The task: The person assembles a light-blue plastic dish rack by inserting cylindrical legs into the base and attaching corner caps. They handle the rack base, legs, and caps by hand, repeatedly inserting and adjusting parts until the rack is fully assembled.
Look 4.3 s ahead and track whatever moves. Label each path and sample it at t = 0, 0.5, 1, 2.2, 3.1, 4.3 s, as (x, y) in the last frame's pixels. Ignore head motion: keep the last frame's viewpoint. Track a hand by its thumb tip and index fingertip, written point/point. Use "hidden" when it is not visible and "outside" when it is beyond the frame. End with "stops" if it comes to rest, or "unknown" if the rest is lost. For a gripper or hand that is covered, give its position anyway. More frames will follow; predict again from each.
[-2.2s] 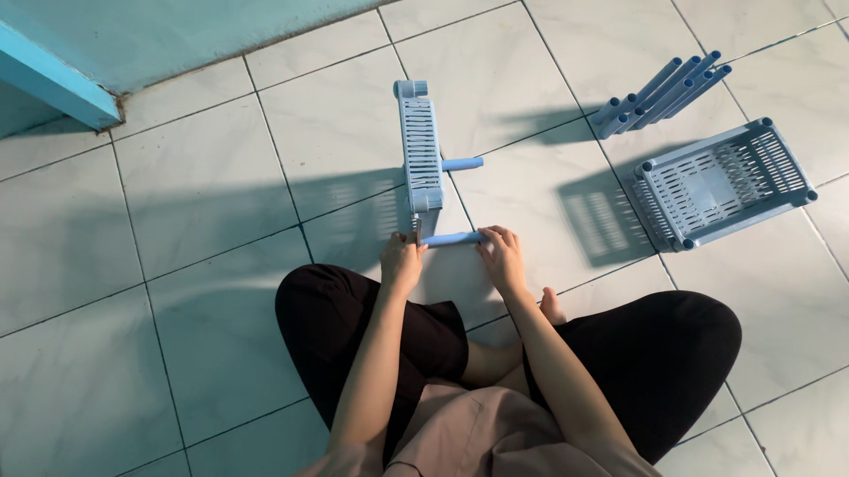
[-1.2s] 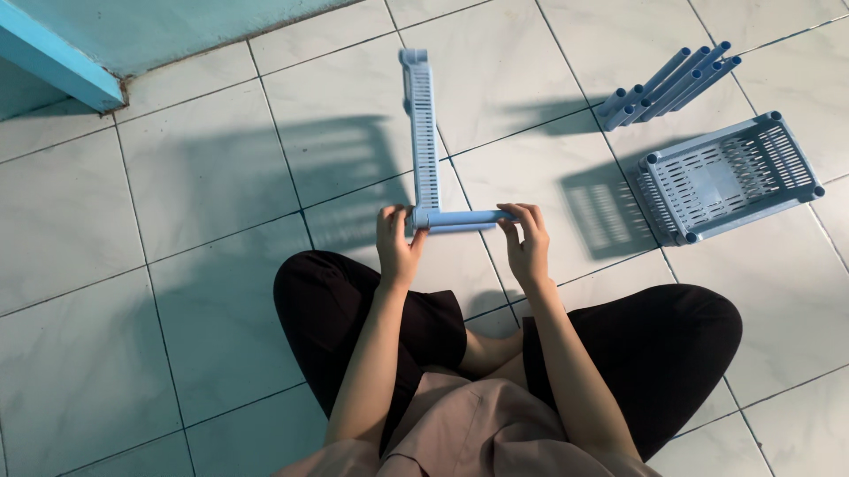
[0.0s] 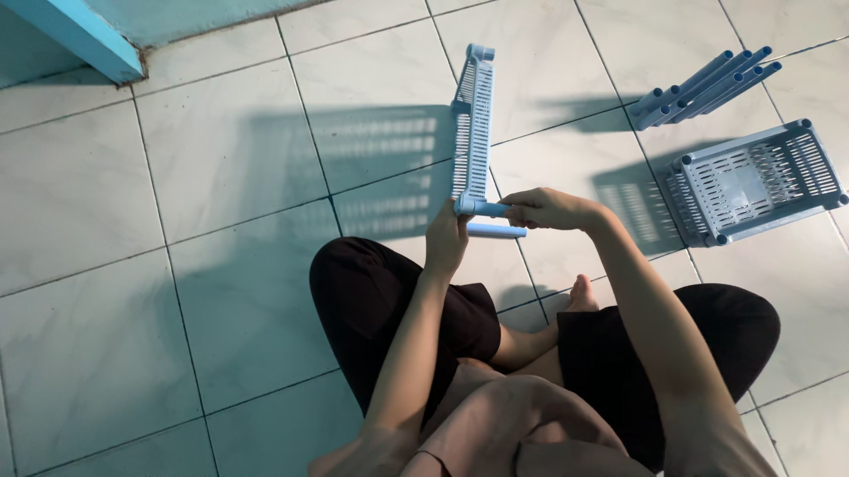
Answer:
light-blue slotted rack basket: (474, 130) (472, 128) (475, 132) (472, 130) (461, 127) (446, 152)
light-blue cylindrical leg: (511, 211) (509, 209) (511, 215) (512, 211) (589, 210) (834, 195)
light-blue cylindrical leg: (496, 231) (495, 230) (492, 234) (494, 231) (489, 228) (480, 238)
left hand: (470, 207)/(464, 205) (468, 208)/(461, 202) (468, 211)/(462, 205) (471, 209)/(465, 207) (461, 209)/(453, 205) (601, 252)/(594, 224)
right hand: (509, 213)/(499, 211) (505, 219)/(500, 201) (504, 217)/(497, 198) (507, 213)/(499, 214) (584, 228)/(583, 201) (768, 217)/(793, 207)

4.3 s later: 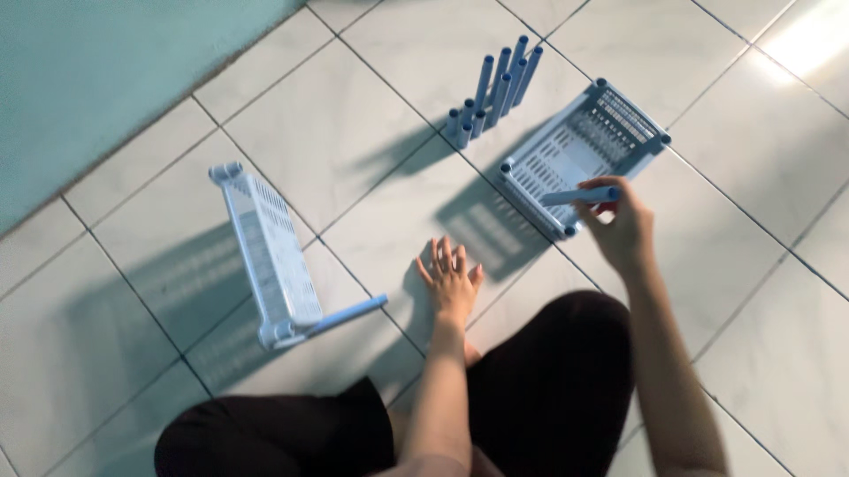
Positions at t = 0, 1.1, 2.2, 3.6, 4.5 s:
light-blue cylindrical leg: (581, 196) (523, 53) (527, 57) (531, 40) hidden
left hand: (479, 268)/(460, 246) (475, 280)/(460, 251) (473, 281)/(458, 252) (476, 271)/(461, 246) (317, 334)/(273, 333)
right hand: (575, 200)/(590, 183) (518, 75)/(517, 66) (518, 90)/(520, 82) (547, 290)/(546, 281) (501, 322)/(499, 310)

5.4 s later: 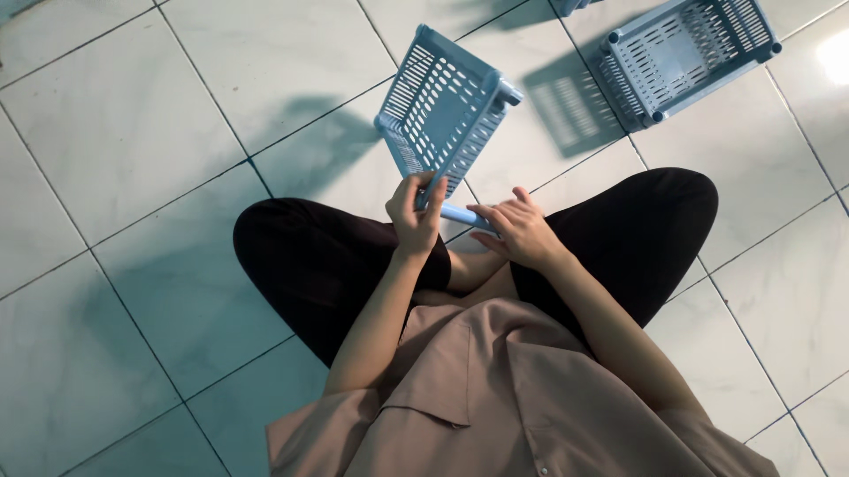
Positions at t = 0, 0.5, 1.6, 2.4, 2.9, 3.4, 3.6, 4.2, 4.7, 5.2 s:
light-blue slotted rack basket: (442, 113) (454, 121) (437, 92) (458, 122) (450, 114) (447, 110) (449, 102) (442, 108) (400, 98) (370, 67)
light-blue cylindrical leg: (467, 217) (481, 208) (460, 179) (430, 207) (430, 192) (428, 187) (420, 183) (413, 187) (477, 201) (480, 217)
small light-blue corner cap: hidden (524, 61) (491, 16) (532, 76) (517, 54) (513, 48) (500, 42) (502, 49) (449, 17) (457, 69)
left hand: (441, 181)/(436, 179) (463, 205)/(444, 165) (427, 155)/(413, 139) (451, 173)/(408, 153) (446, 158)/(410, 146) (446, 153)/(401, 136) (437, 144)/(394, 132) (432, 153)/(388, 139) (377, 135)/(329, 116) (396, 124)/(352, 114)
right hand: (473, 236)/(471, 208) (494, 227)/(476, 224) (469, 199)/(472, 171) (453, 226)/(429, 233) (441, 218)/(426, 223) (434, 216)/(445, 197) (436, 201)/(421, 209) (439, 208)/(434, 221) (472, 225)/(473, 230) (472, 241)/(478, 245)

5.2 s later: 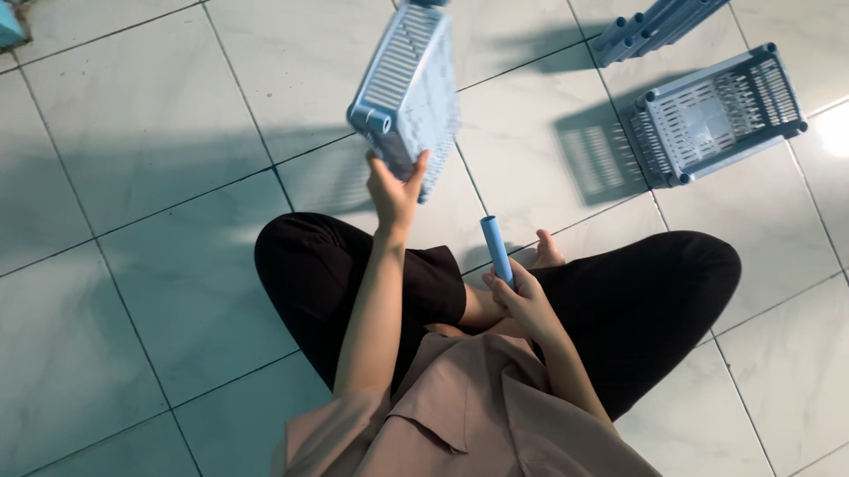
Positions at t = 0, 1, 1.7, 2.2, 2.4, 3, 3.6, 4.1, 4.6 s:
light-blue slotted rack basket: (409, 95) (410, 157) stops
light-blue cylindrical leg: (499, 254) (533, 239) (572, 226) (725, 196) (720, 215) (763, 40) (705, 26) (698, 28) (704, 22)
small light-blue corner cap: (494, 109) (494, 185) stops
left hand: (428, 154)/(386, 139) (518, 297)/(525, 241) (627, 361)/(646, 267) (624, 300)/(623, 233) (611, 247)/(588, 199) (597, 224)/(585, 188) (582, 223)/(582, 184) stops
right hand: (488, 276)/(493, 281) (530, 251)/(522, 238) (558, 247)/(561, 230) (732, 237)/(746, 225) (756, 223)/(778, 219) (776, 36)/(812, 12) (720, 16)/(743, 0) (703, 28)/(727, 12) (725, 67)/(795, 25)

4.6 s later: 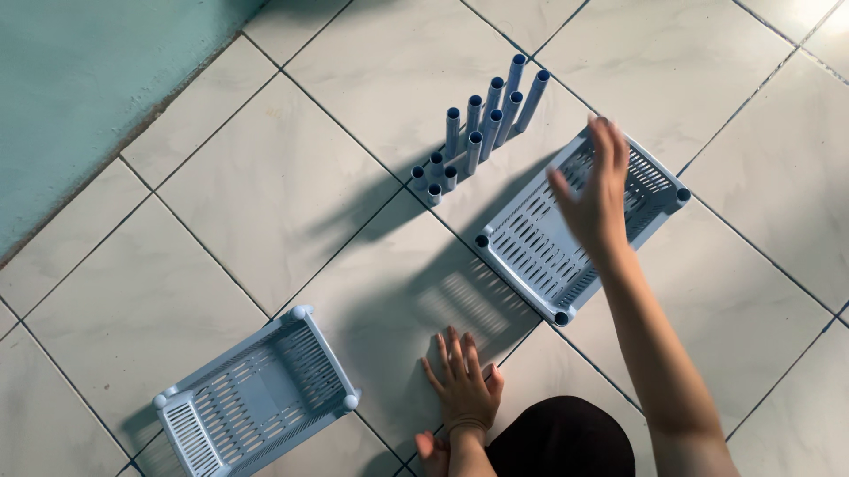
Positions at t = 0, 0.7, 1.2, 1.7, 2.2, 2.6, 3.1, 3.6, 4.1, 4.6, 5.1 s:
light-blue slotted rack basket: (256, 396) (256, 396) (256, 396) (256, 396) (265, 376) (286, 379) (302, 387) (300, 384) (283, 375) (252, 370) (252, 370)
small light-blue corner cap: (350, 400) (350, 400) (350, 400) (350, 400) (356, 388) (374, 410) (387, 433) (389, 428) (379, 427) (405, 406) (406, 399)
left hand: (491, 368)/(465, 333) (496, 355)/(469, 322) (499, 365)/(469, 328) (279, 410)/(270, 399) (315, 428)/(315, 393) (331, 435)/(336, 408) (334, 453)/(341, 432) (333, 448)/(341, 428) (325, 433)/(327, 412) (313, 423)/(294, 399) (395, 408)/(392, 399)
right hand: (551, 174)/(592, 122) (527, 412)/(530, 393) (543, 407)/(547, 393) (566, 393)/(570, 379) (379, 433)/(371, 399) (367, 429)/(370, 401) (379, 449)/(390, 418) (381, 441)/(391, 411) (374, 435)/(384, 410) (400, 410)/(403, 391) (404, 400)/(409, 380)

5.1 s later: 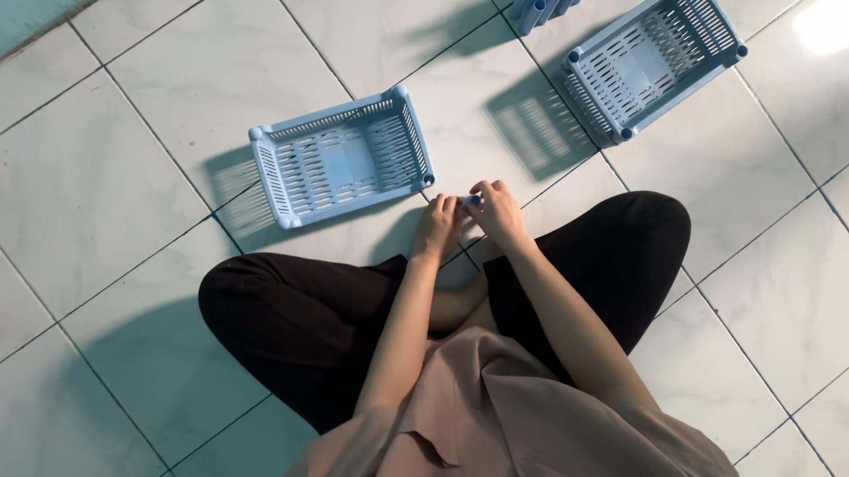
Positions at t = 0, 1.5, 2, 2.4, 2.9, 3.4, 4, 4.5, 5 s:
light-blue slotted rack basket: (341, 158) (341, 158) (341, 158) (341, 158) (341, 158) (341, 158) (341, 158) (360, 154) (379, 164)
small light-blue corner cap: (474, 201) (482, 88) (486, 74) (492, 22) (490, 16) (499, 24) stops
left hand: (459, 211)/(458, 203) (452, 214)/(450, 204) (454, 216)/(450, 203) (452, 220)/(449, 208) (449, 221)/(448, 210) (449, 222)/(447, 209) (432, 184)/(416, 171) (404, 189)/(396, 206) (432, 230)/(423, 201)
right hand: (468, 207)/(474, 191) (480, 99)/(480, 84) (485, 80)/(489, 65) (481, 25)/(497, 22) (477, 15)/(496, 12) (476, 43)/(509, 31) (475, 165)/(475, 139) (461, 204)/(465, 185) (466, 196)/(458, 174)

